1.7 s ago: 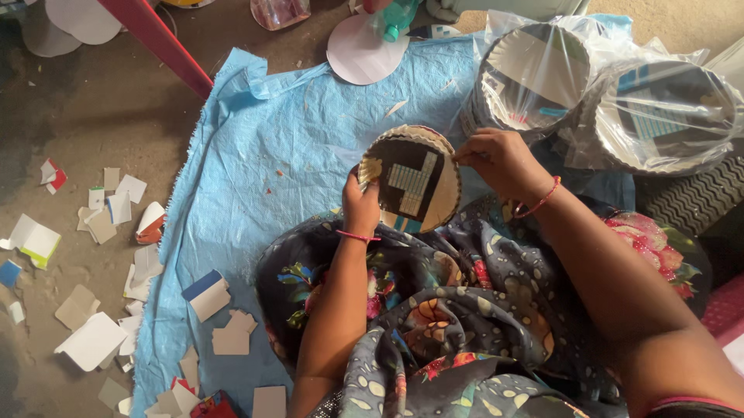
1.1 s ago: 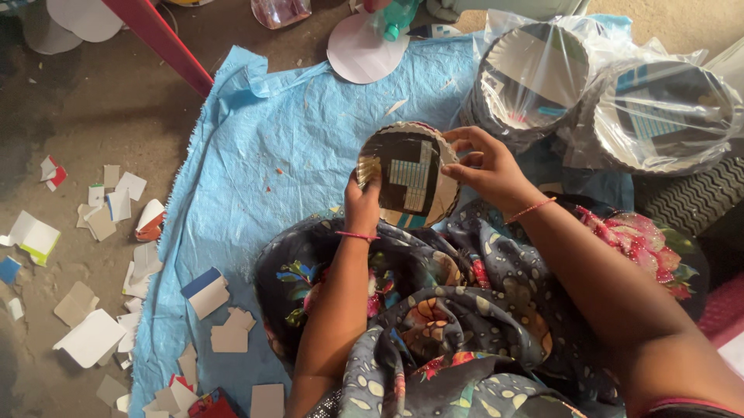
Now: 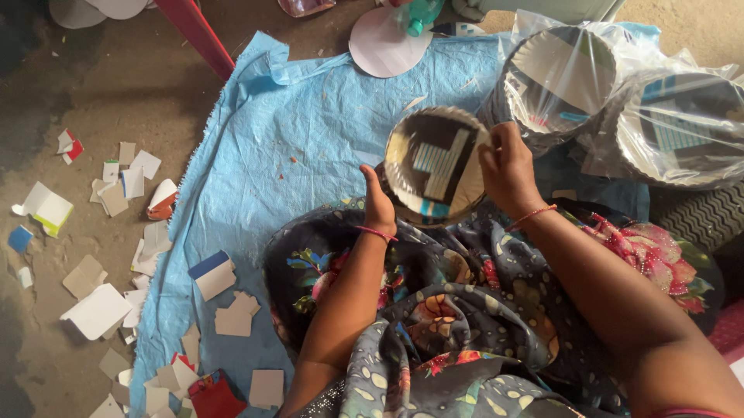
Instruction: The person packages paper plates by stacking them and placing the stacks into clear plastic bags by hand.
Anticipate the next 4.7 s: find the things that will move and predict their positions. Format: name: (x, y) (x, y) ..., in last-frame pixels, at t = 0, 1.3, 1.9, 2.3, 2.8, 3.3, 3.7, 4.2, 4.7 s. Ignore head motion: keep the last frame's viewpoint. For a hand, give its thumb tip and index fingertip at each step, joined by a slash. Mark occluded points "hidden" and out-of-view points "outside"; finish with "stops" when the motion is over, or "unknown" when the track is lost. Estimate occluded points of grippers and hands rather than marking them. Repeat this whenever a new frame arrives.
stack of paper plates: (436, 165) (426, 163) (425, 169) (422, 171) (467, 152) (456, 165) (449, 192) (455, 197) (458, 193)
clear plastic bag: hidden hidden hidden hidden (434, 194) (391, 162) (439, 172) (447, 179) (445, 177)
left hand: (363, 171)/(376, 167) (385, 171)/(390, 159) (384, 165)/(382, 155) (399, 166)/(399, 164) (386, 158)/(401, 165) (384, 179)/(391, 143) (398, 191)/(414, 162) (416, 191)/(428, 169) (423, 192)/(436, 167)
right hand: (483, 149)/(492, 141) (479, 157)/(467, 124) (452, 179)/(461, 138) (464, 213)/(442, 168) (480, 180)/(492, 141) (476, 197)/(476, 146) (478, 210)/(483, 185) (479, 215)/(469, 175) (477, 206)/(470, 168)

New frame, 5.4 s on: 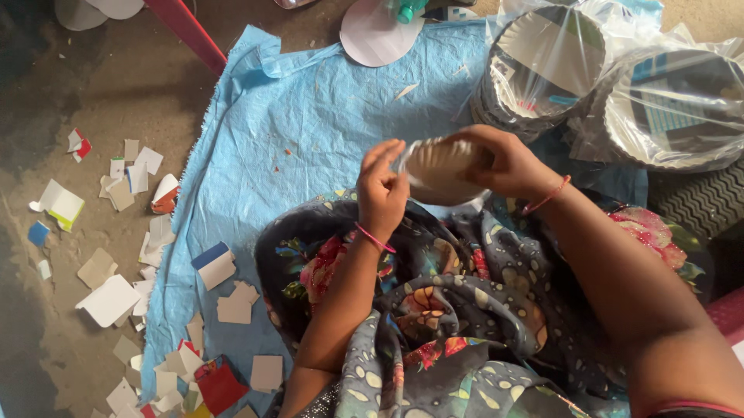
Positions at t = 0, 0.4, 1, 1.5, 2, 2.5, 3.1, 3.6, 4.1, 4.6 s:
stack of paper plates: (445, 171) (439, 134) (430, 127) (423, 135) (439, 151) (423, 164) (426, 176) (429, 177) (401, 180) (401, 175)
clear plastic bag: (430, 174) (424, 131) (420, 126) (414, 133) (434, 145) (416, 164) (416, 173) (422, 175) (408, 175) (404, 164)
left hand: (399, 173)/(404, 151) (429, 170)/(421, 178) (427, 162)/(415, 178) (423, 160)/(407, 162) (421, 159)/(421, 162) (369, 180)/(366, 171) (373, 186)/(361, 186) (370, 181)/(368, 178) (370, 154)/(369, 153) (372, 150)/(371, 157)
right hand: (465, 179)/(450, 141) (461, 144)/(470, 122) (452, 153)/(465, 133) (447, 166)/(455, 137) (438, 194)/(435, 167) (440, 181)/(435, 181) (466, 162)/(473, 156) (474, 154)/(472, 138) (458, 184)/(453, 183) (433, 184)/(428, 162)

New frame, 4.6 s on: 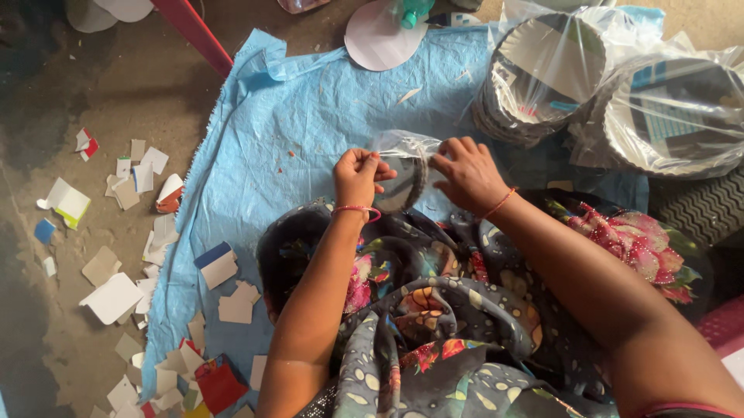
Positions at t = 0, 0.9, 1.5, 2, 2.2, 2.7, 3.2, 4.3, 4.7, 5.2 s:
stack of paper plates: (403, 178) (386, 169) (395, 172) (426, 210) (431, 209) (427, 208) (439, 212) (433, 168) (429, 185) (432, 181)
clear plastic bag: (407, 166) (399, 166) (396, 170) (426, 208) (429, 204) (427, 206) (439, 205) (432, 168) (429, 182) (432, 178)
left hand: (375, 153)/(374, 159) (347, 167)/(350, 165) (343, 165)/(340, 167) (420, 183)/(421, 179) (420, 179)/(420, 177) (404, 164)/(427, 162) (427, 185)/(425, 182) (415, 170)/(408, 178) (418, 178)/(411, 180) (420, 185)/(421, 182)
right hand: (435, 187)/(430, 165) (460, 154)/(460, 150) (450, 159)/(454, 157) (424, 196)/(420, 192) (431, 183)/(432, 181) (418, 197)/(422, 197) (439, 173)/(441, 171) (423, 174)/(433, 170) (425, 185)/(426, 175) (432, 182)/(435, 173)

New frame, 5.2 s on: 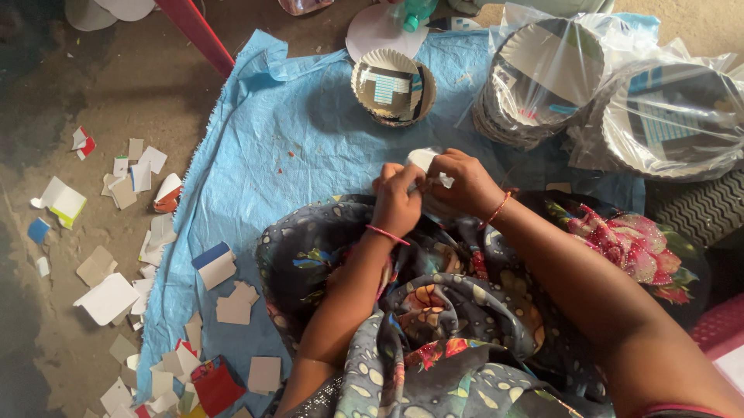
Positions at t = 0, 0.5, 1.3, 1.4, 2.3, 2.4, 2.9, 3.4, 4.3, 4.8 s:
stack of paper plates: (430, 183) (423, 195) (420, 193) (421, 194) (442, 197) (445, 195) (441, 202) (436, 193) (438, 176) (551, 62)
clear plastic bag: (430, 181) (422, 191) (419, 189) (421, 191) (441, 193) (444, 192) (441, 199) (435, 190) (437, 173) (551, 62)
left hand: (418, 188)/(420, 185) (416, 184)/(413, 184) (398, 194)/(399, 190) (395, 190)/(397, 186) (428, 178)/(425, 177) (428, 177)/(425, 175) (418, 185)/(418, 182) (418, 183)/(422, 182) (408, 184)/(408, 185) (407, 181)/(408, 180)
right hand: (430, 185)/(434, 176) (427, 188)/(425, 186) (440, 180)/(438, 178) (440, 180)/(437, 177) (444, 182)/(428, 169) (435, 180)/(430, 170) (428, 190)/(429, 183) (433, 183)/(429, 175) (423, 218)/(434, 187) (540, 123)/(543, 107)

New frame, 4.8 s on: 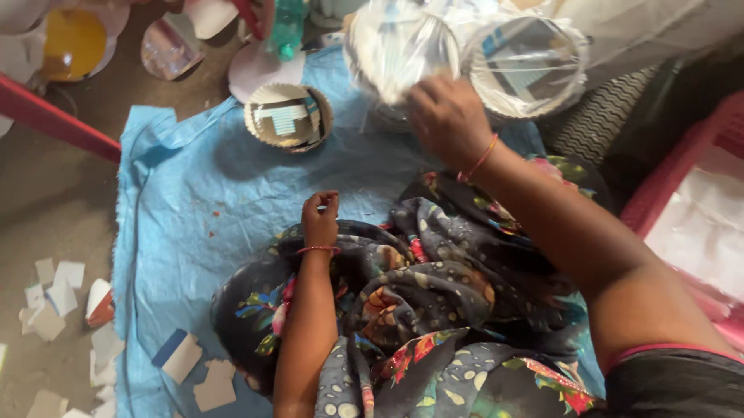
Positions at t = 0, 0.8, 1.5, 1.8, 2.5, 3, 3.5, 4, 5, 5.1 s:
stack of paper plates: (403, 53) (420, 68) stops
clear plastic bag: (403, 53) (420, 65) stops
stack of paper plates: (287, 117) (287, 117) (287, 117) (287, 117) (287, 117) (287, 117) (287, 117) (287, 117) (254, 114) (256, 109)
clear plastic bag: hidden (724, 202) (713, 186) (571, 140) (350, 161) (347, 183) (364, 182) (360, 191) (383, 213) (382, 211)
left hand: (335, 198)/(335, 197) (350, 190)/(347, 182) (366, 196)/(364, 187) (372, 198)/(366, 175) (331, 187)/(321, 179) (340, 193)/(344, 193) (356, 196)/(359, 191) (347, 187)/(334, 180) (361, 220)/(371, 206) (359, 221)/(369, 206)
right hand: (410, 110)/(405, 97) (695, 224)/(692, 224) (733, 158)/(730, 166) (560, 124)/(554, 118) (412, 92)/(411, 90) (370, 173)/(375, 175) (378, 165)/(387, 157) (386, 172)/(362, 178) (253, 130)/(250, 126) (266, 131)/(266, 129)

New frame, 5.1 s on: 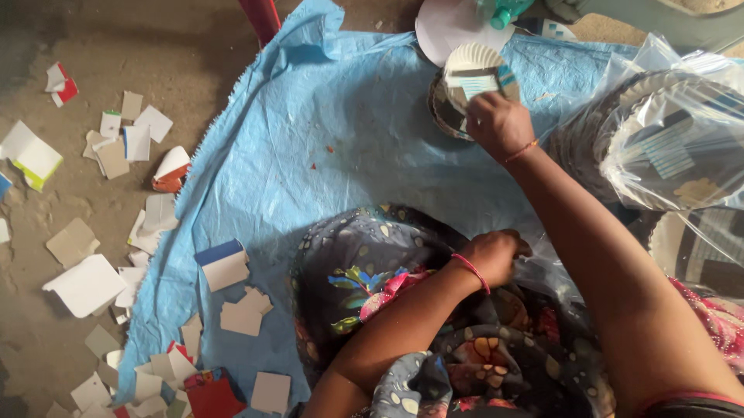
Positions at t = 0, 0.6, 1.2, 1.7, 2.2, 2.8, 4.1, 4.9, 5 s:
stack of paper plates: (475, 84) (480, 89) (488, 92) (654, 265) (594, 268) (588, 259) (622, 305) (604, 299) (602, 299)
clear plastic bag: (544, 271) (543, 275) (545, 254) (551, 273) (592, 256) (572, 243) (599, 293) (582, 286) (581, 286)
left hand: (511, 263)/(529, 254) (511, 266)/(531, 255) (503, 259)/(524, 234) (532, 262)/(538, 212) (564, 286)/(604, 262) (517, 233)/(526, 227) (581, 266)/(588, 266) (581, 270)/(582, 275) (573, 265)/(573, 270)
right hand: (471, 114)/(473, 111) (472, 131)/(474, 129) (487, 129)/(486, 117) (717, 293)/(701, 268) (576, 281)/(567, 264) (634, 267)/(631, 271) (607, 271)/(615, 272) (574, 265)/(575, 260) (566, 270)/(571, 260)

